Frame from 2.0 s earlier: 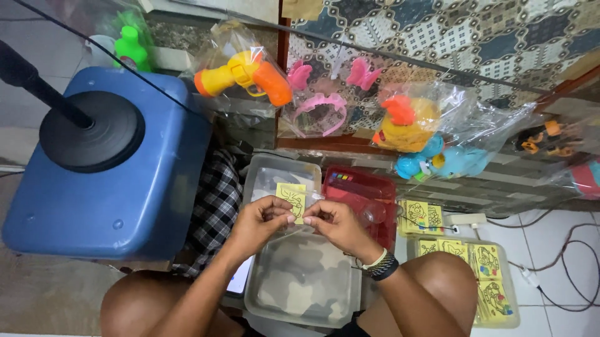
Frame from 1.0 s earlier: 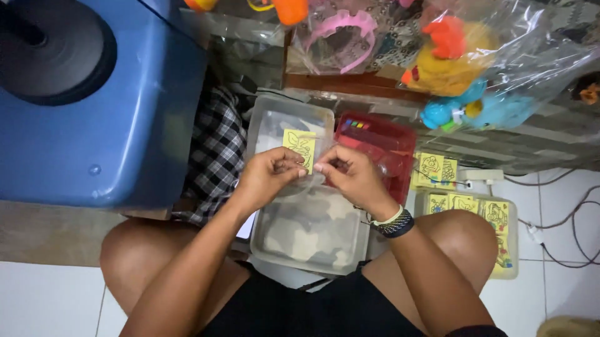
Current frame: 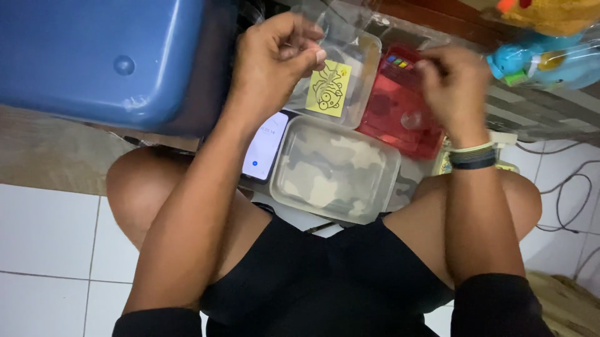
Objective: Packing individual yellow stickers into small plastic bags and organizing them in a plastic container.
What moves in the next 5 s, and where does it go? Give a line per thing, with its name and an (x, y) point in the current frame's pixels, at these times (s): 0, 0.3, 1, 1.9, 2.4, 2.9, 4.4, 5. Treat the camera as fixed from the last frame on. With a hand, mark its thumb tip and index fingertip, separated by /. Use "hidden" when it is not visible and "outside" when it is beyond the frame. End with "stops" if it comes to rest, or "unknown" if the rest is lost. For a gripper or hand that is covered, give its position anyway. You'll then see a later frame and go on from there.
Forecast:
small clear plastic bag: (330, 28) (334, 28) (329, 41) (330, 57) (342, 50) (362, 57) (360, 123) (360, 117)
four-color paint strip: (400, 63) (400, 63) (400, 63) (409, 47) (423, 46) (474, 61) (386, 114) (373, 113)
left hand: (318, 57)/(318, 38) (319, 56)/(319, 38) (316, 72)/(317, 55) (320, 70)/(314, 62) (322, 68)/(320, 48) (337, 87)/(340, 73) (357, 126)/(365, 110) (354, 121)/(360, 104)
right hand: (424, 66)/(424, 54) (438, 88)/(458, 68) (421, 54)/(406, 58) (428, 40)/(418, 48) (439, 42)/(450, 35) (472, 63)/(488, 61) (387, 113)/(385, 100) (383, 108)/(379, 101)

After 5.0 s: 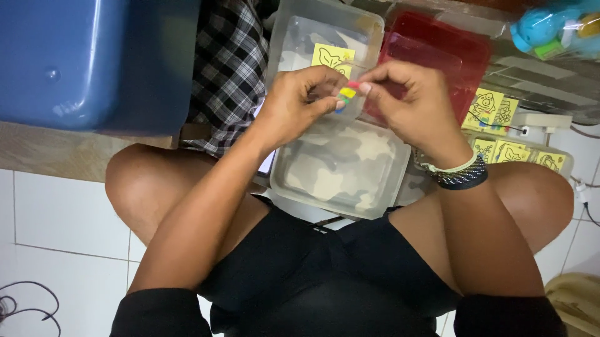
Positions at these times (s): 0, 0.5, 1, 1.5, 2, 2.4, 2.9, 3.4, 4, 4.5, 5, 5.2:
small clear plastic bag: (341, 101) (342, 97) (323, 56) (300, 50) (304, 50) (336, 83) (338, 92) (335, 96) (332, 96) (335, 90) stops
four-color paint strip: (346, 95) (338, 99) (310, 67) (294, 65) (294, 62) (329, 92) (332, 95) (330, 97) (330, 96) (330, 105) (319, 109) (324, 116)
yellow fish sticker card: (332, 66) (332, 66) (332, 66) (332, 66) (383, 51) (457, 24) (392, 41) (381, 53) (366, 60) (329, 98) (319, 108) (327, 109)
left hand: (337, 106)/(342, 87) (336, 99)/(341, 80) (307, 67)/(307, 47) (289, 65)/(290, 48) (290, 61)/(292, 47) (327, 93)/(330, 73) (333, 96)/(336, 79) (330, 96)/(322, 88) (329, 94)/(328, 78) (329, 97)/(328, 82) (329, 86)/(329, 65) (331, 87)/(330, 67)
right hand: (365, 90)/(360, 83) (353, 102)/(349, 74) (374, 59)/(365, 45) (328, 102)/(338, 59) (423, 50)/(427, 53) (487, 36)/(499, 37) (433, 49)/(439, 45) (426, 50)/(423, 37) (413, 62)/(407, 27) (364, 91)/(358, 78) (363, 99)/(391, 28) (360, 96)/(359, 97)

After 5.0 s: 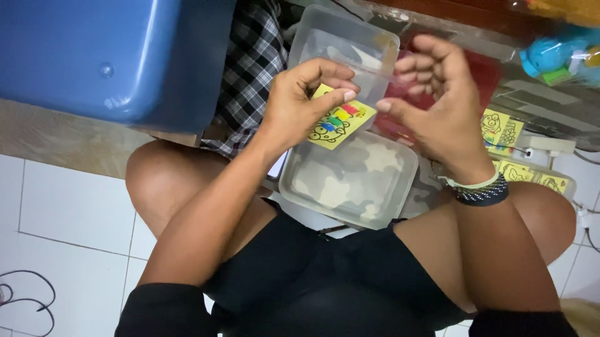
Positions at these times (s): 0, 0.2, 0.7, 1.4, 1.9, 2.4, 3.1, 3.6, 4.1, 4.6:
small clear plastic bag: (349, 101) (353, 101) (364, 104) (374, 88) (361, 75) (359, 103) (359, 103) (364, 83) (366, 77) (483, 74)
four-color paint strip: (337, 118) (342, 124) (349, 134) (357, 126) (343, 114) (352, 119) (350, 122) (356, 106) (369, 102) (473, 114)
yellow fish sticker card: (337, 117) (346, 118) (358, 120) (367, 108) (352, 97) (359, 105) (359, 103) (361, 84) (366, 78) (464, 73)
left hand: (348, 96)/(350, 77) (351, 98)/(351, 79) (348, 94)/(351, 85) (357, 104)/(357, 48) (341, 84)/(345, 51) (344, 85)/(342, 74) (345, 92)/(342, 87) (338, 78)/(326, 80) (336, 89)/(329, 91) (324, 163)/(323, 144)
right hand: (380, 110)/(411, 46) (378, 108)/(377, 108) (392, 91)/(392, 91) (411, 73)/(410, 85) (390, 95)/(391, 62) (394, 90)/(393, 83) (395, 86)/(400, 78) (391, 91)/(397, 76) (404, 78)/(409, 71) (496, 79)/(512, 79)

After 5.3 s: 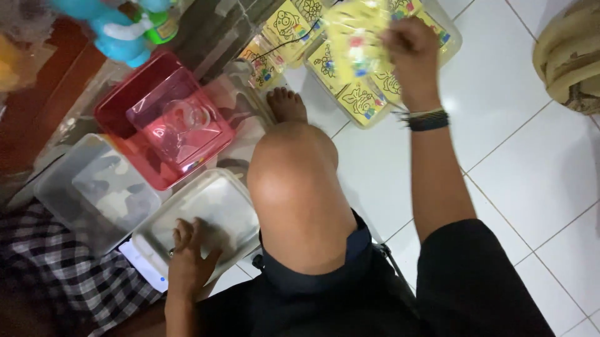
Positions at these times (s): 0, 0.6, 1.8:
small clear plastic bag: (358, 39) (393, 76) hidden
four-color paint strip: (358, 56) (400, 81) hidden
yellow fish sticker card: (358, 39) (393, 76) hidden
left hand: (218, 253)/(198, 219) (222, 258)/(195, 226) (247, 248)/(250, 240)
right hand: (381, 38)/(387, 30) (378, 97)/(374, 96) (311, 64)/(303, 64)

